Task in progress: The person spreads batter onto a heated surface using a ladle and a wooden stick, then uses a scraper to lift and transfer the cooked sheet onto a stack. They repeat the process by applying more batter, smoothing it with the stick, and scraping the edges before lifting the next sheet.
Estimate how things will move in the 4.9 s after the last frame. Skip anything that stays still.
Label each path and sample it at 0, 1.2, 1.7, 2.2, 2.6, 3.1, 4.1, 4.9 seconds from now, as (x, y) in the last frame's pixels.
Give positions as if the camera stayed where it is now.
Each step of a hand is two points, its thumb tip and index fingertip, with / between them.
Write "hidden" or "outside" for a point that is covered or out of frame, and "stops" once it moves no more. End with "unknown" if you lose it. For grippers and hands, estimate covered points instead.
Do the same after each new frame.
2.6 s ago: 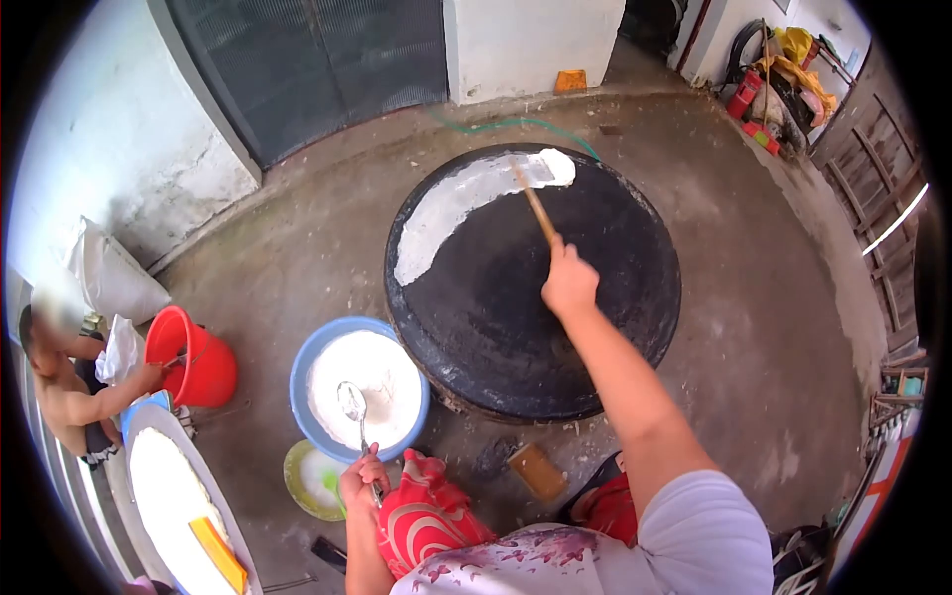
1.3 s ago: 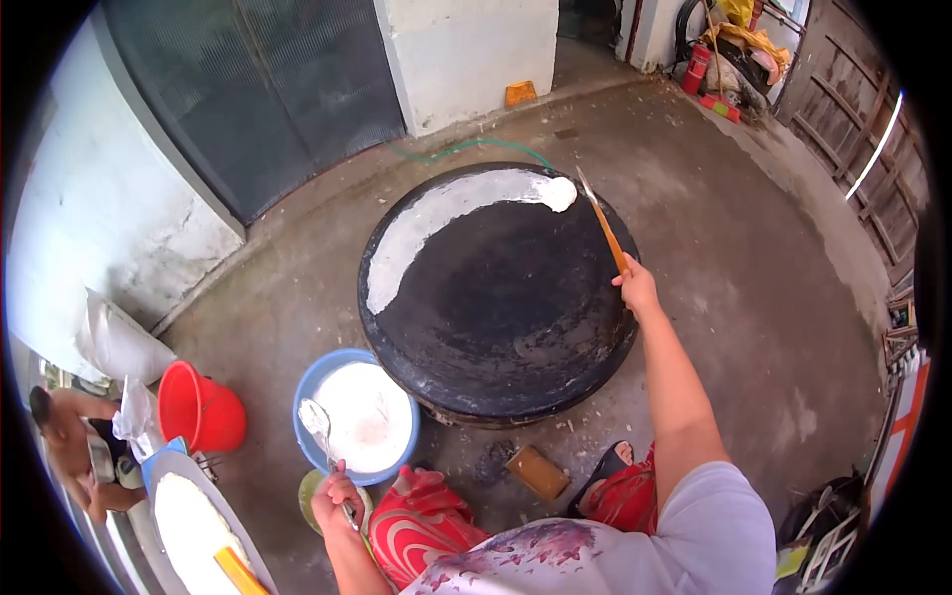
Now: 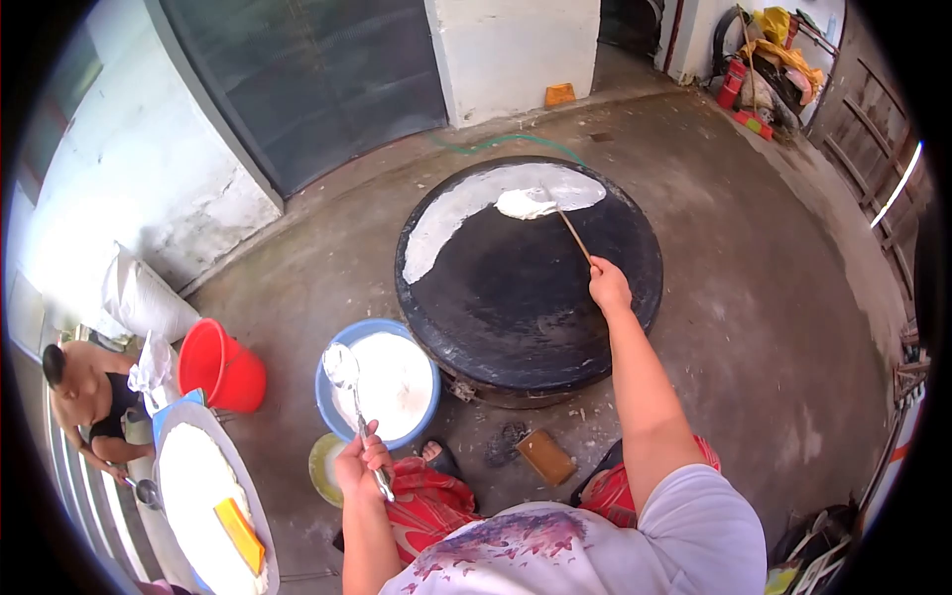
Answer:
wooden spreading stick: (579, 241) (517, 283) (513, 290) (515, 313) (498, 385) (425, 360) (439, 401) (478, 409)
metal ladle: (359, 415) (355, 418) (351, 421) (350, 425) (349, 430) (346, 431) (337, 438) (348, 439)
left hand: (358, 434)/(372, 423) (355, 437)/(369, 428) (351, 438)/(367, 427) (350, 444)/(364, 434) (349, 449)/(363, 439) (347, 452)/(362, 441) (339, 457)/(353, 447) (346, 453)/(361, 445)
right hand: (588, 268)/(586, 261) (546, 301)/(540, 290) (538, 312)/(531, 303) (549, 342)/(544, 331) (531, 441)/(530, 417) (425, 382)/(432, 343) (444, 431)/(455, 392) (492, 445)/(500, 405)

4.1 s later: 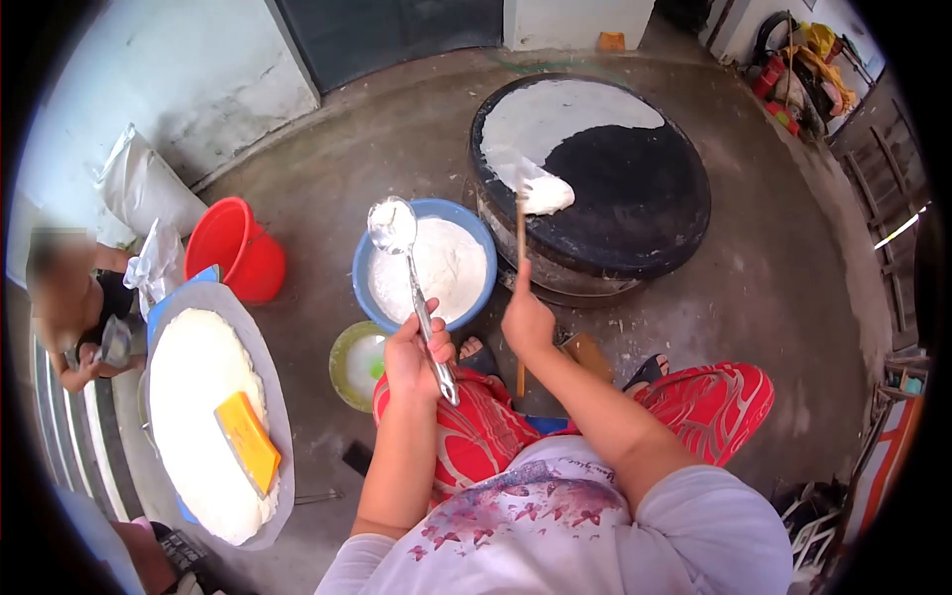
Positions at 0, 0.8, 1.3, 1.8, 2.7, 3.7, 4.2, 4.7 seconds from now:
wooden spreading stick: (521, 268) (558, 281) (634, 268) (668, 266) (703, 235) (702, 203) (716, 178) (701, 172)
metal ladle: (416, 292) (430, 294) (442, 290) (453, 283) (482, 261) (489, 249) stops
left hand: (415, 316)/(434, 303) (424, 311)/(443, 302) (437, 308)/(455, 299) (448, 300)/(465, 291) (475, 279)/(491, 270) (483, 262)/(500, 254) stops
right hand: (520, 303)/(539, 259) (567, 324)/(582, 278) (633, 315)/(641, 278) (665, 306)/(670, 280) (710, 275)/(711, 252) (731, 224)/(724, 208) (734, 202)/(724, 184) (716, 187)/(708, 180)

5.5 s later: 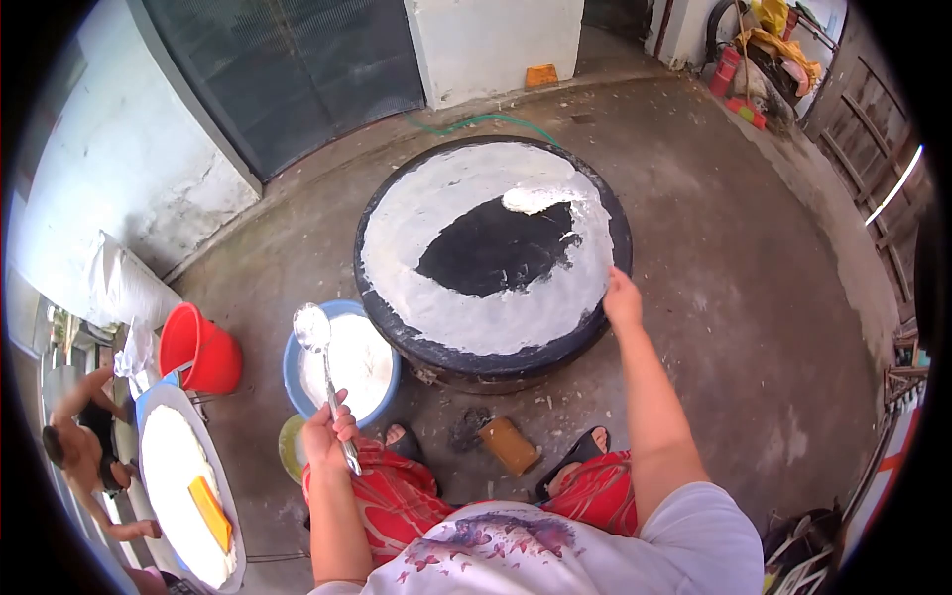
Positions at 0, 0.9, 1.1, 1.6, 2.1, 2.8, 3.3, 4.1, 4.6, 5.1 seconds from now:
wooden spreading stick: (598, 250) (511, 264) (497, 263) (496, 292) (476, 312) (524, 291) (585, 278) (577, 287) (532, 310) (528, 341)
right hand: (609, 278)/(606, 268) (535, 282)/(530, 272) (528, 282)/(525, 272) (523, 300)/(515, 290) (504, 345)/(495, 322) (541, 338)/(537, 312) (593, 322)/(595, 299) (590, 307)/(587, 294) (559, 335)/(555, 322) (552, 360)/(540, 336)

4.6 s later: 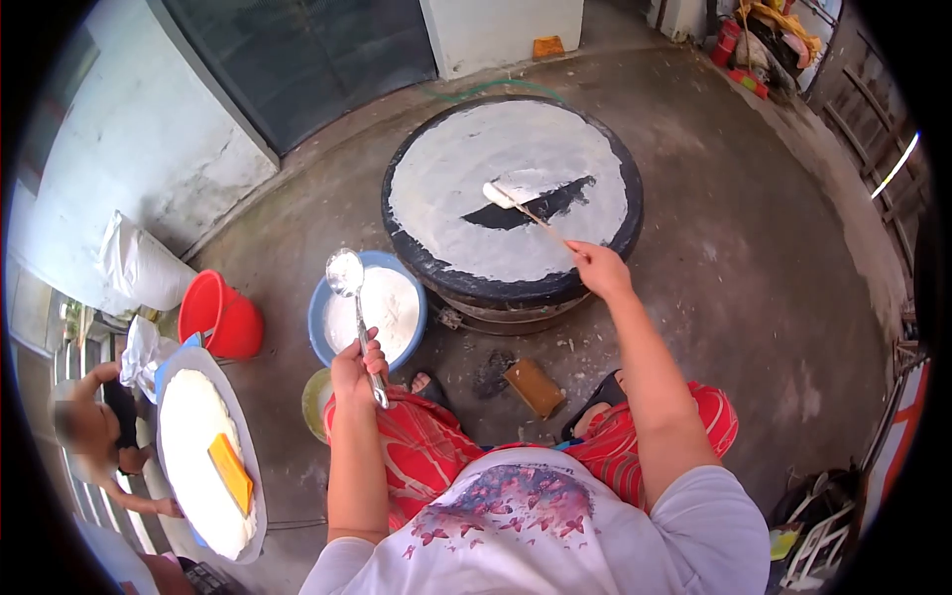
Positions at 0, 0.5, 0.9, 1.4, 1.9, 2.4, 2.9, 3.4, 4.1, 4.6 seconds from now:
wooden spreading stick: (555, 235) (553, 258) (539, 265) (583, 245) (606, 250) (633, 240) (585, 269) (561, 284) (511, 304) (479, 339)
metal ladle: (360, 324) (357, 328) (356, 330) (358, 330) (362, 326) (365, 326) (375, 319) (402, 320) (462, 293) (380, 279)
left hand: (356, 339)/(372, 330) (355, 343)/(371, 334) (353, 344)/(369, 336) (355, 343)/(371, 336) (357, 341)/(373, 334) (360, 341)/(376, 334) (365, 334)/(385, 327) (391, 340)/(413, 335) (468, 313)/(475, 314) (368, 301)/(399, 287)
right hand: (581, 257)/(576, 248) (577, 275)/(565, 255) (559, 301)/(552, 277) (594, 294)/(595, 265) (616, 294)/(622, 272) (647, 270)/(643, 260) (605, 288)/(604, 275) (591, 306)/(585, 293) (524, 327)/(521, 311) (491, 352)/(489, 334)

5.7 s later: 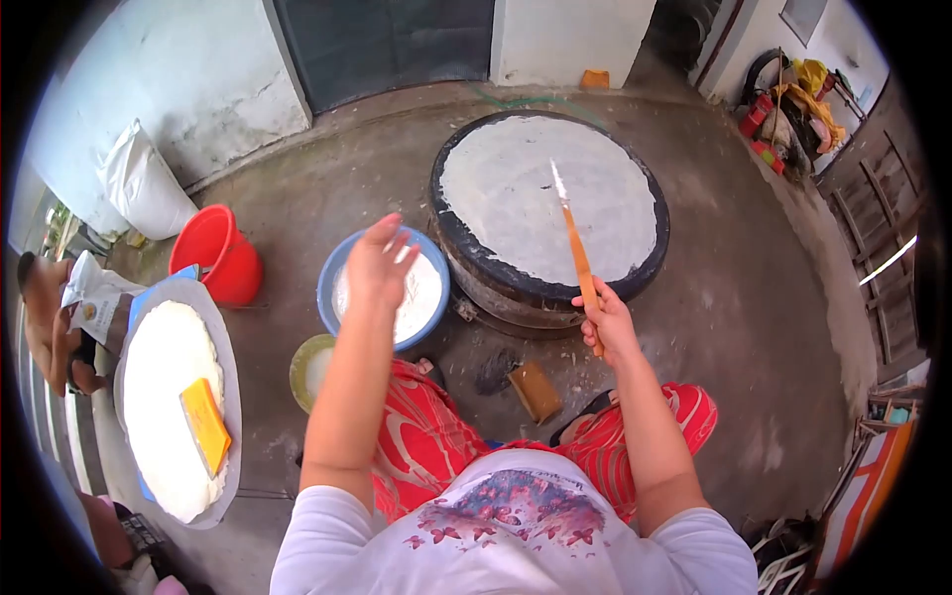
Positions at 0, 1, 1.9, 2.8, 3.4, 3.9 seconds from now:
wooden spreading stick: (579, 256) (534, 192) (567, 243) (555, 249) (521, 234) (596, 250)
left hand: (390, 225)/(394, 217) (469, 223)/(479, 221) (465, 224)/(474, 225) (459, 226)/(469, 227) unknown
right hand: (588, 310)/(596, 279) (549, 224)/(547, 212) (590, 285)/(582, 274) (589, 292)/(584, 281) (538, 292)/(536, 272) (608, 303)/(609, 286)

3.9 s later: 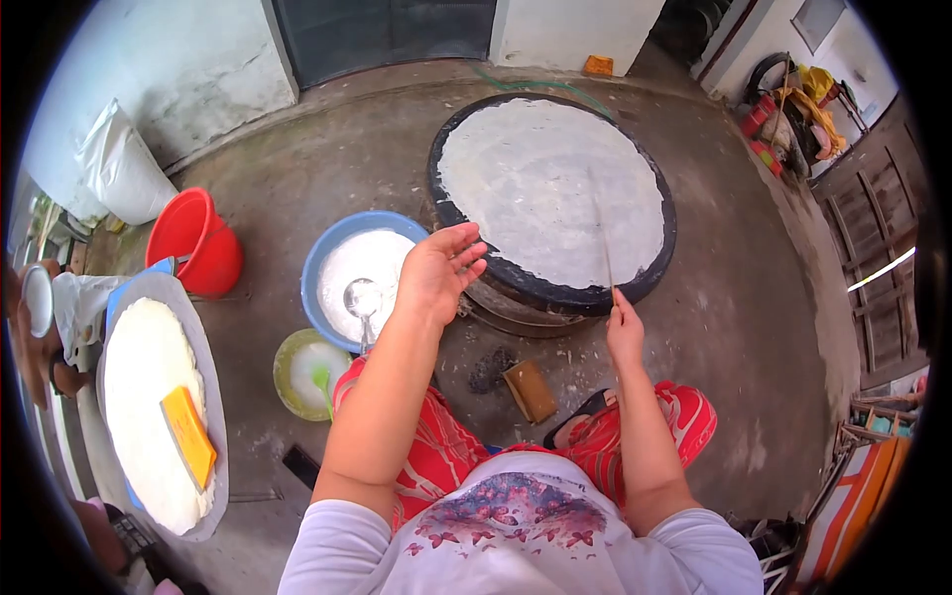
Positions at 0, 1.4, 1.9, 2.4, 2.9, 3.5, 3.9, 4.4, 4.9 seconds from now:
wooden spreading stick: (605, 250) (630, 261) (638, 298) (609, 289) (597, 270) (588, 276) (586, 279) (406, 316) (332, 363)
right hand: (615, 306)/(617, 289) (629, 319)/(635, 303) (639, 341)/(639, 326) (627, 349)/(623, 332) (621, 343)/(623, 322) (608, 343)/(607, 325) (615, 350)/(613, 331) (482, 353)/(471, 321) (366, 361)/(358, 349)

